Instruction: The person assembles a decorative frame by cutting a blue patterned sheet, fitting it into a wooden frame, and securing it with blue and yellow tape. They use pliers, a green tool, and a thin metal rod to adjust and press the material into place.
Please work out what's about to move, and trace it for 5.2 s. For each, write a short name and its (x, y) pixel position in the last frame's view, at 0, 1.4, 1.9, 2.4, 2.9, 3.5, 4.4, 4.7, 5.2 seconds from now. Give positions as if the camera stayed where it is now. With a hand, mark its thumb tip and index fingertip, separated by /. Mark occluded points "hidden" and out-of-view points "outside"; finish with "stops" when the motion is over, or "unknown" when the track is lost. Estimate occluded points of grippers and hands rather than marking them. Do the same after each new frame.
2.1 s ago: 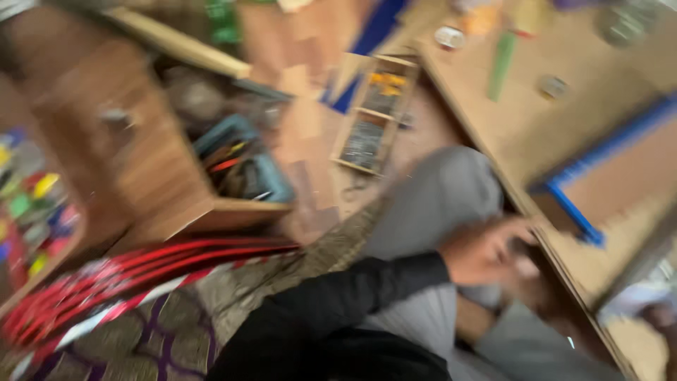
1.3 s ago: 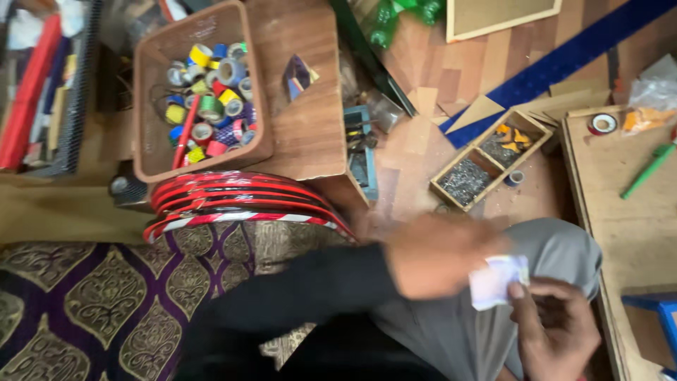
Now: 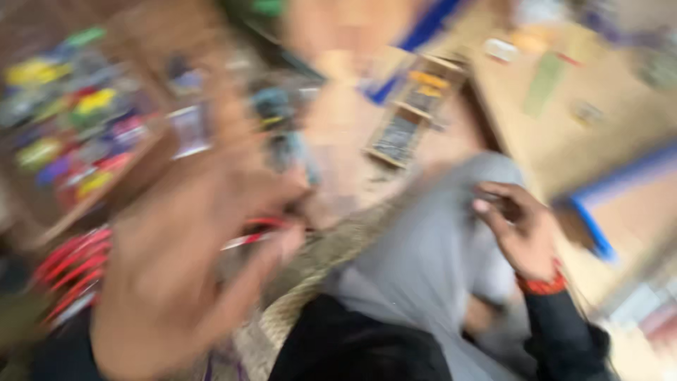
wooden box frame with blue edging: (629, 206) (662, 186) (639, 181) stops
blue patterned tape roll: (605, 252) (605, 252) (605, 252) (595, 231) (585, 236) (584, 243) (586, 244) (585, 245) (576, 246)
left hand: (282, 235)/(279, 183) (601, 227)/(637, 193) (578, 257)/(573, 205) (576, 245)/(563, 200) (568, 241)/(559, 198) (571, 244)/(560, 198) (576, 250)/(571, 199) (576, 249)/(574, 197) (566, 254)/(561, 187)
right hand: (476, 207)/(478, 189) outside outside outside outside outside (607, 220)/(628, 215) (629, 224)/(655, 219) outside

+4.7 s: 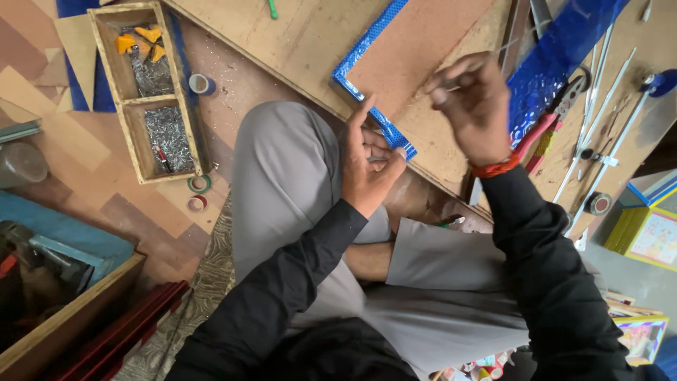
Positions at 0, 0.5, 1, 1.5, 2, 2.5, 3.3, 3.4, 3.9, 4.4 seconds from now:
wooden box frame with blue edging: (415, 44) (415, 44) (431, 15) outside (403, 12) (405, 36) (405, 36) (405, 36) (405, 36) (408, 28)
blue patterned tape roll: (404, 149) (391, 166) (349, 194) (268, 168) (330, 129) (363, 159) (372, 149) (371, 149) (369, 147) (363, 143)
thin metal rod: (481, 62) (542, 66) (533, 71) (522, 76) (510, 82) stops
left hand: (403, 154)/(369, 97) (391, 175)/(345, 101) (346, 214)/(309, 132) (277, 189)/(204, 115) (334, 148)/(294, 80) (324, 105)/(283, 51) (323, 73)/(285, 39) (322, 75)/(287, 37) (357, 98)/(329, 48) (326, 60)/(330, 45)
right hand: (433, 95)/(451, 76) (522, 105)/(541, 73) outside outside (376, 42)/(376, 21) (357, 156)/(365, 151) (362, 154)/(367, 133) (363, 155)/(366, 133) (362, 154)/(366, 137) (344, 110)/(350, 69)

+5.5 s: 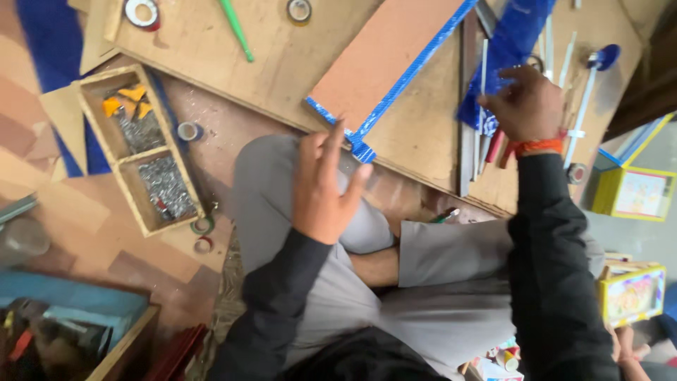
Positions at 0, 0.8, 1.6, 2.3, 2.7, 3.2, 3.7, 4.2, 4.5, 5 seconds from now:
wooden box frame with blue edging: (389, 58) (389, 58) (389, 58) (389, 58) (389, 58) (386, 65) (416, 49) (400, 64) (386, 76) (386, 76)
blue patterned tape roll: (363, 152) (375, 165) (372, 175) (368, 180) (367, 193) (369, 192) (316, 217) (333, 196) (359, 196) (393, 182)
thin metal rod: (483, 85) (416, 103) (486, 84) (470, 74) hidden hidden hidden (463, 75) stops
left hand: (364, 163)/(337, 119) (382, 162)/(355, 108) (377, 166)/(353, 107) (381, 187)/(351, 108) (380, 193)/(351, 106) (379, 196)/(350, 108) (327, 236)/(274, 161) (341, 214)/(314, 188) (351, 198)/(346, 186) (339, 135)/(328, 136)
right hand: (481, 94)/(500, 72) (391, 128)/(400, 113) (442, 124)/(459, 104) (442, 113)/(463, 84) (359, 148)/(367, 126) (364, 147)/(364, 111) (334, 130)/(332, 115) (360, 157)/(371, 156) (363, 211)/(384, 187) (385, 187)/(382, 171)

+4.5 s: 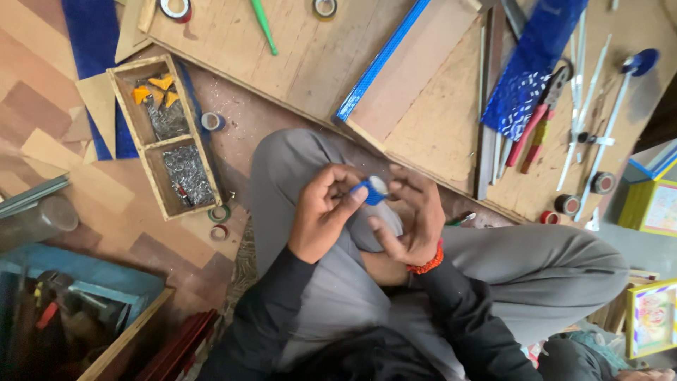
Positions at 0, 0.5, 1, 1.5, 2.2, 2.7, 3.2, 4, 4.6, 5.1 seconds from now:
blue patterned tape roll: (372, 190) (405, 181) (410, 172) (406, 167) (400, 171) (401, 164) (405, 167) (407, 168) stops
thin metal rod: (482, 72) (482, 72) (482, 72) (482, 72) (482, 72) (471, 66) (465, 93) (409, 105) (422, 92) (449, 78)
left hand: (364, 192)/(359, 180) (355, 128)/(344, 129) (357, 124)/(348, 123) (374, 128)/(338, 78) (407, 175)/(358, 128) (406, 170)/(354, 121) (408, 171)/(353, 119) (407, 171)/(353, 120) (408, 172)/(353, 120) (410, 180)/(353, 121)
right hand: (375, 206)/(397, 182) (399, 183)/(396, 167) (400, 177)/(388, 150) (400, 182)/(387, 155) (478, 113)/(479, 89) (484, 51)/(480, 34) (464, 56)/(472, 30) (423, 105)/(413, 92) (400, 126)/(403, 114) (413, 115)/(422, 99)

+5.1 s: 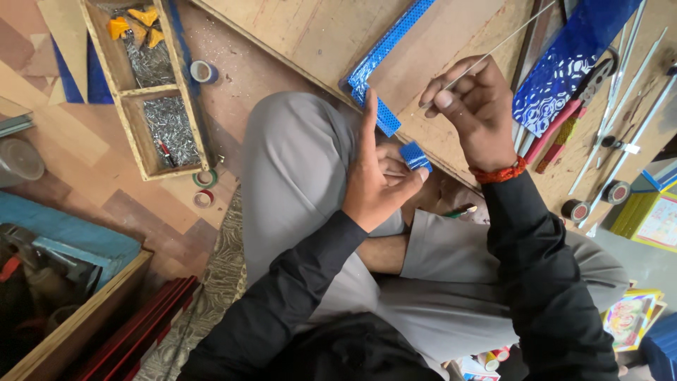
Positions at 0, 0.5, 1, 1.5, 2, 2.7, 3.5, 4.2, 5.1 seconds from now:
wooden box frame with blue edging: (425, 48) (425, 48) (425, 48) (427, 43) (428, 49) (446, 21) (437, 34) (442, 20) (394, 53)
blue patterned tape roll: (417, 159) (301, 69) (311, 43) (311, 43) (311, 43) (311, 43) (308, 46) (378, 155) (463, 165)
thin metal rod: (487, 56) (433, 37) (447, 40) (491, 93) stops
left hand: (420, 170)/(365, 93) (316, 85)/outside (349, 75)/(343, 45) (366, 78)/(359, 45) (359, 87)/(358, 61) (357, 68)/(355, 64) (307, 61)/(299, 23) (378, 160)/(375, 145) (476, 139)/(458, 134)
right hand: (435, 95)/(448, 78) (395, 65)/(415, 41) (417, 74)/(432, 47) (427, 129)/(445, 93) (388, 153)/(395, 123) (361, 95)/(372, 97) (435, 110)/(450, 88) outside (454, 170)/(482, 167)

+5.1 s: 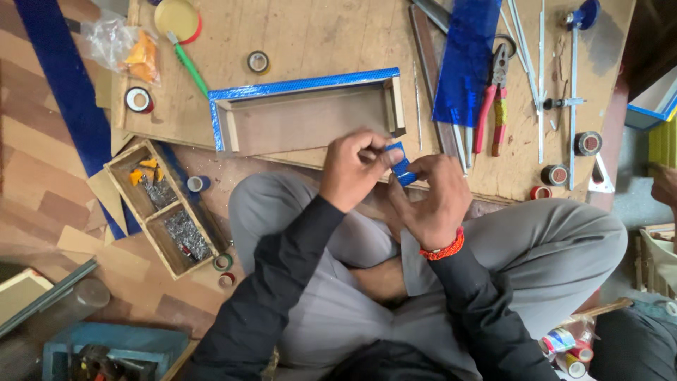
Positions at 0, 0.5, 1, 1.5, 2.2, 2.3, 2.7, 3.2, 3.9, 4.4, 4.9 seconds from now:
blue patterned tape roll: (404, 173) (411, 156) (412, 157) (411, 155) (408, 167) (408, 171) (410, 178) (411, 177) (383, 166) hidden hidden
thin metal rod: (418, 108) (418, 108) (418, 108) (418, 108) (418, 108) (420, 107) (432, 113) (455, 123) (457, 109) (371, 92) (371, 92)
left hand: (401, 149)/(388, 150) (406, 86)/(395, 86) (406, 89)/(396, 83) (408, 86)/(392, 43) (414, 163)/(406, 112) (415, 168)/(406, 117) (418, 172)/(409, 122) (417, 172)/(409, 121) (393, 174)/(382, 107) (374, 87)/(372, 70) (378, 92)/(374, 84)
right hand: (393, 180)/(408, 169) (399, 154)/(408, 135) (401, 155)/(405, 131) (402, 170)/(408, 131) (435, 131)/(441, 116) (423, 133)/(430, 118) (443, 127)/(448, 97) (429, 138)/(441, 125) (450, 128)/(468, 107) (409, 91)/(411, 79) (401, 126)/(407, 76)

